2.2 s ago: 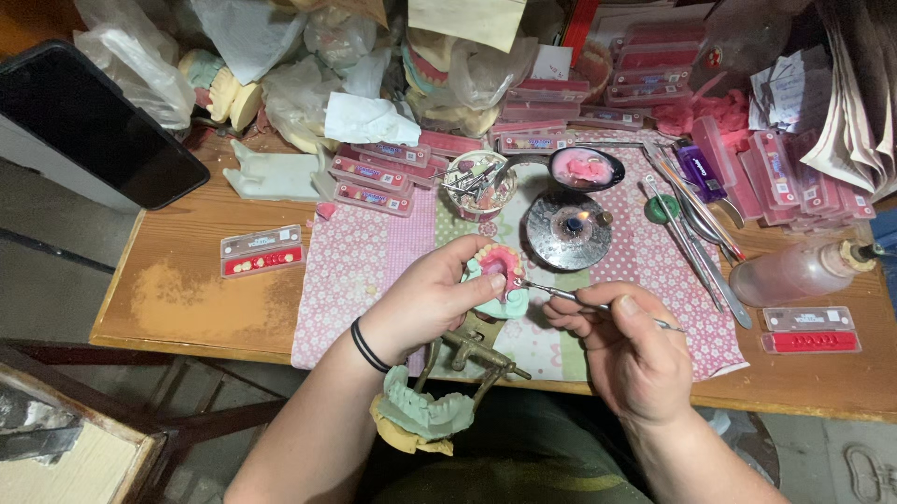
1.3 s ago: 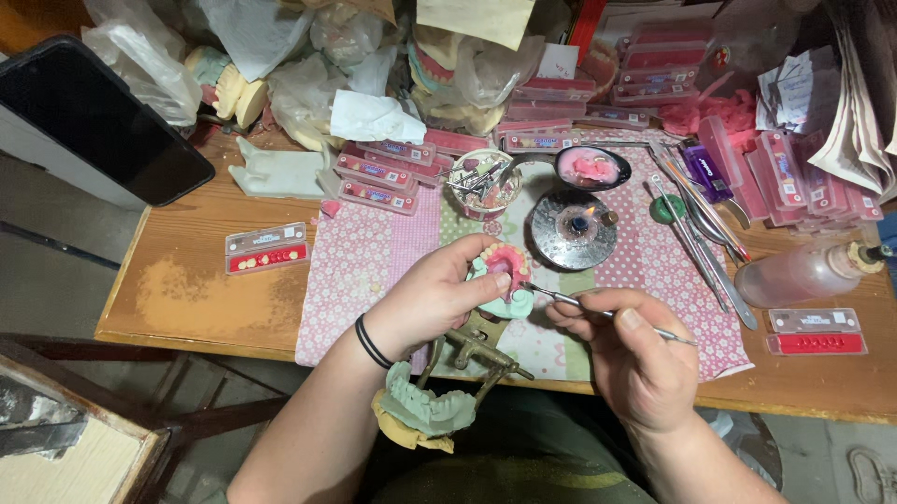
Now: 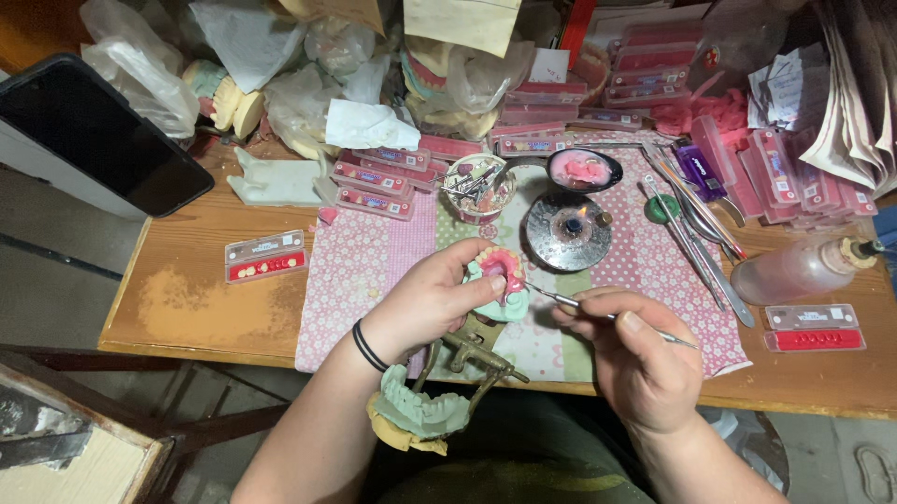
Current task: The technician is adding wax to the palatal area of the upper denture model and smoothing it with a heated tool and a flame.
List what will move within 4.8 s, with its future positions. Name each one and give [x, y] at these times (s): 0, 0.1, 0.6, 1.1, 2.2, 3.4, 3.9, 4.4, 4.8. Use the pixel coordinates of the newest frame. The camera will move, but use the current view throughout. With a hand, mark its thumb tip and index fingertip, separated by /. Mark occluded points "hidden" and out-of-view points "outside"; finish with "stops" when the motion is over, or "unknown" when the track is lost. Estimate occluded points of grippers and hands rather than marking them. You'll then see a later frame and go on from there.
dental articulator with denture casts: [455, 350] [455, 350] [457, 350] [458, 349] [456, 348] [460, 350] [380, 330] [240, 289] [246, 290]
metal wax spatula: [605, 314] [612, 319] [600, 318] [680, 215] [611, 309] [704, 236] [629, 259] [649, 281] [649, 281]
left hand: [504, 278]/[508, 270] [507, 279]/[509, 272] [507, 280]/[511, 272] [506, 280]/[509, 266] [501, 278]/[508, 261] [504, 281]/[506, 252] [367, 241]/[358, 218] [173, 226]/[148, 206] [195, 229]/[172, 203]
right hand: [625, 322]/[593, 308] [620, 324]/[585, 310] [612, 328]/[579, 307] [705, 200]/[661, 196] [622, 312]/[587, 302] [708, 228]/[678, 215] [654, 285]/[647, 276] [423, 318]/[416, 317] [368, 297]/[359, 292]

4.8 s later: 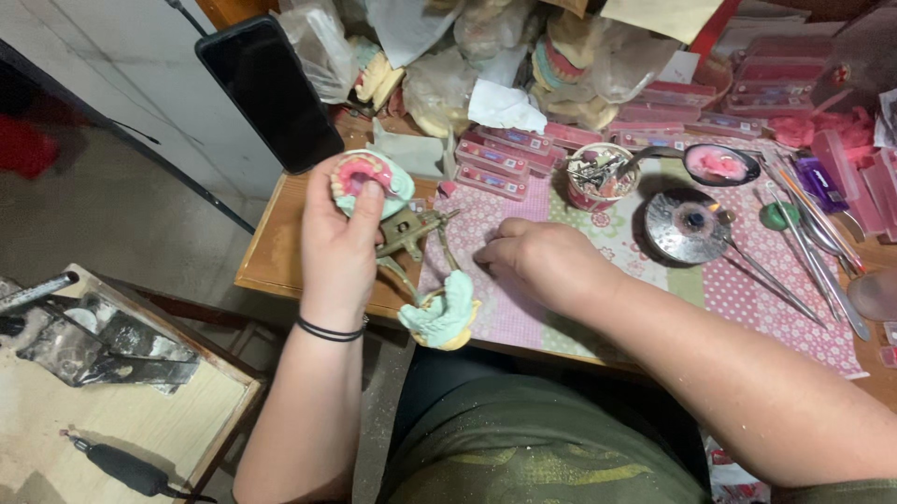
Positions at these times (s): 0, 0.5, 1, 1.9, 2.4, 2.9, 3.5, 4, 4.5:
dental articulator with denture casts: [404, 245] [517, 244] [533, 243] [508, 219] [514, 219] [500, 218] [502, 219] [503, 221] [510, 225]
left hand: [374, 185]/[355, 161] [484, 203]/[457, 177] [520, 215]/[497, 187] [519, 215]/[498, 186] [516, 217]/[496, 189] [510, 216]/[489, 186] stops
right hand: [496, 268]/[486, 263] [573, 199]/[577, 182] [562, 186]/[559, 165] [533, 210]/[532, 191] [531, 224]/[538, 174] [533, 210]/[534, 192] [535, 211]/[540, 207] [531, 215]/[540, 210] [539, 224]/[540, 179]

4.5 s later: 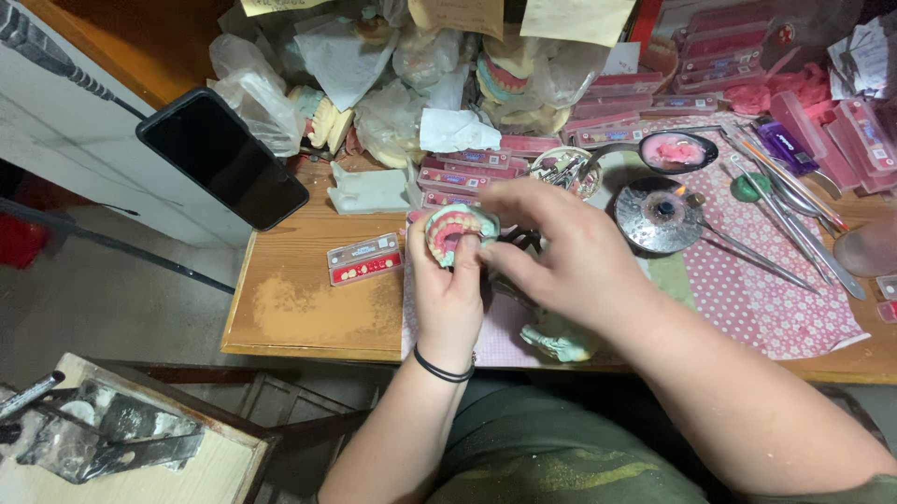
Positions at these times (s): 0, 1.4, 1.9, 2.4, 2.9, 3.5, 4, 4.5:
dental articulator with denture casts: [469, 245] [540, 299] [535, 301] [534, 302] [534, 303] [534, 298] stops
left hand: [466, 238]/[443, 214] [563, 350]/[532, 251] [561, 340]/[527, 253] [565, 342]/[528, 255] [565, 341]/[528, 256] [561, 333]/[526, 256] [561, 331]/[524, 255] [558, 326]/[522, 250]
right hand: [490, 247]/[483, 202] [549, 354]/[583, 247] [563, 342]/[566, 299] [559, 341]/[566, 300] [562, 340]/[567, 302] [564, 337]/[570, 298] [562, 335]/[571, 295] [561, 330]/[562, 285]

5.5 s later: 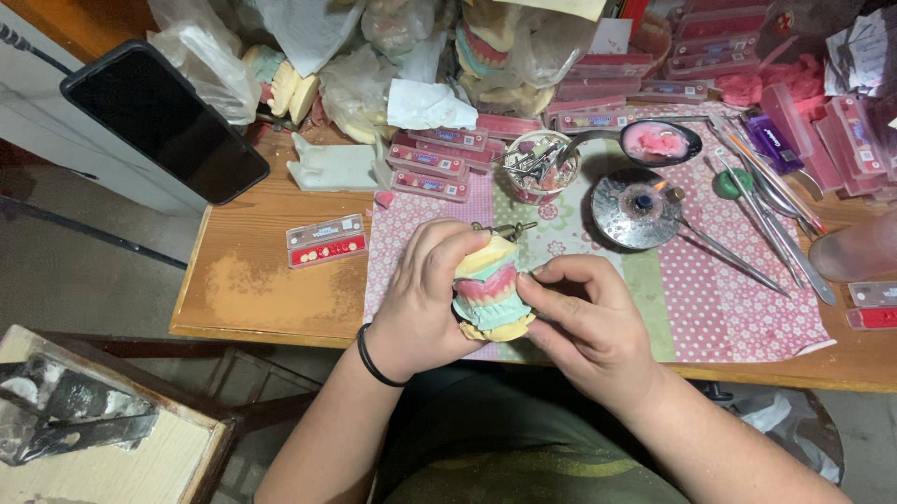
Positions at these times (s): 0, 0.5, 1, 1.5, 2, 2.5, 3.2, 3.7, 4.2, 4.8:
dental articulator with denture casts: [491, 284] [491, 284] [489, 283] [490, 283] [488, 285] [386, 234] [470, 276] [532, 278] [569, 251] [567, 253]
metal wax spatula: [732, 256] [732, 256] [732, 256] [732, 256] [732, 256] [732, 256] [732, 256] [732, 256] [720, 254] [718, 226]
left hand: [510, 314]/[485, 237] [509, 314]/[489, 239] [508, 313]/[480, 239] [508, 313]/[480, 241] [505, 314]/[479, 240] [434, 258]/[331, 200] [501, 300]/[446, 236] [564, 323]/[504, 225] [594, 294]/[544, 197] [597, 294]/[540, 199]
right hand: [528, 321]/[525, 281] [527, 322]/[525, 282] [523, 322]/[535, 280] [522, 323]/[526, 282] [519, 325]/[523, 282] [451, 386]/[438, 327] [554, 372]/[603, 282] [777, 332]/[834, 400] [737, 282]/[759, 278] [646, 261]/[721, 221]

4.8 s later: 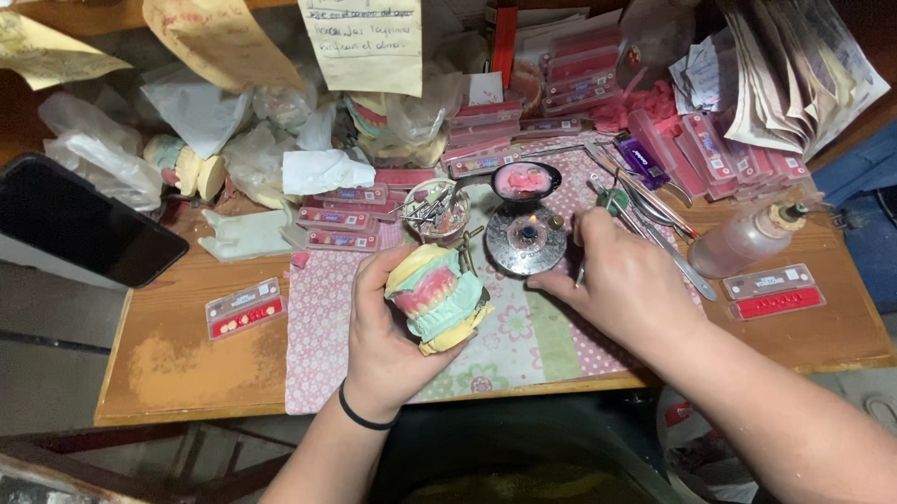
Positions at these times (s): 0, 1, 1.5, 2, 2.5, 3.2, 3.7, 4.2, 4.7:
dental articulator with denture casts: [437, 295] [439, 290] [438, 302] [441, 310] [439, 313] [454, 311] [457, 307] stops
metal wax spatula: [591, 245] [608, 219] [603, 249] [597, 220] [595, 222] [597, 219] stops
left hand: [473, 328]/[402, 251] [460, 343]/[404, 247] [462, 346]/[408, 257] [463, 353]/[417, 261] [404, 327]/[442, 265] [401, 280]/[428, 251] [409, 277]/[431, 253] stops
right hand: [535, 285]/[590, 241] [607, 211]/[588, 208] [591, 283]/[582, 231] [590, 208]/[571, 211] [612, 207]/[580, 213] [613, 205]/[588, 208] [618, 205]/[589, 209] stops

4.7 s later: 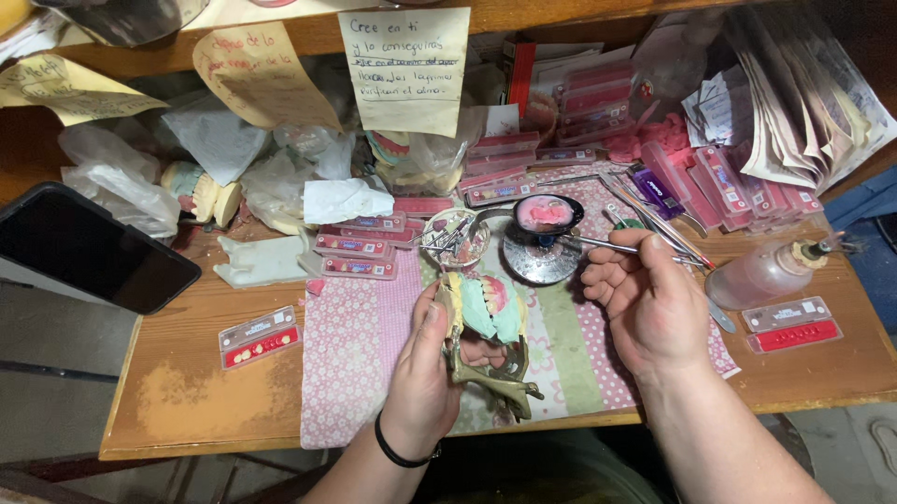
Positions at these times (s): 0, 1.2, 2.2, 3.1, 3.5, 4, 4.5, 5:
metal wax spatula: [628, 251] [658, 249] [631, 255] [659, 253] [649, 235] [607, 268] [606, 277] [592, 274]
right hand: [651, 238]/[616, 239] [677, 237]/[645, 236] [636, 251]/[610, 243] [670, 248]/[648, 243] [672, 273]/[656, 224] [620, 281]/[622, 264] [627, 294]/[617, 276] [610, 296]/[622, 271]

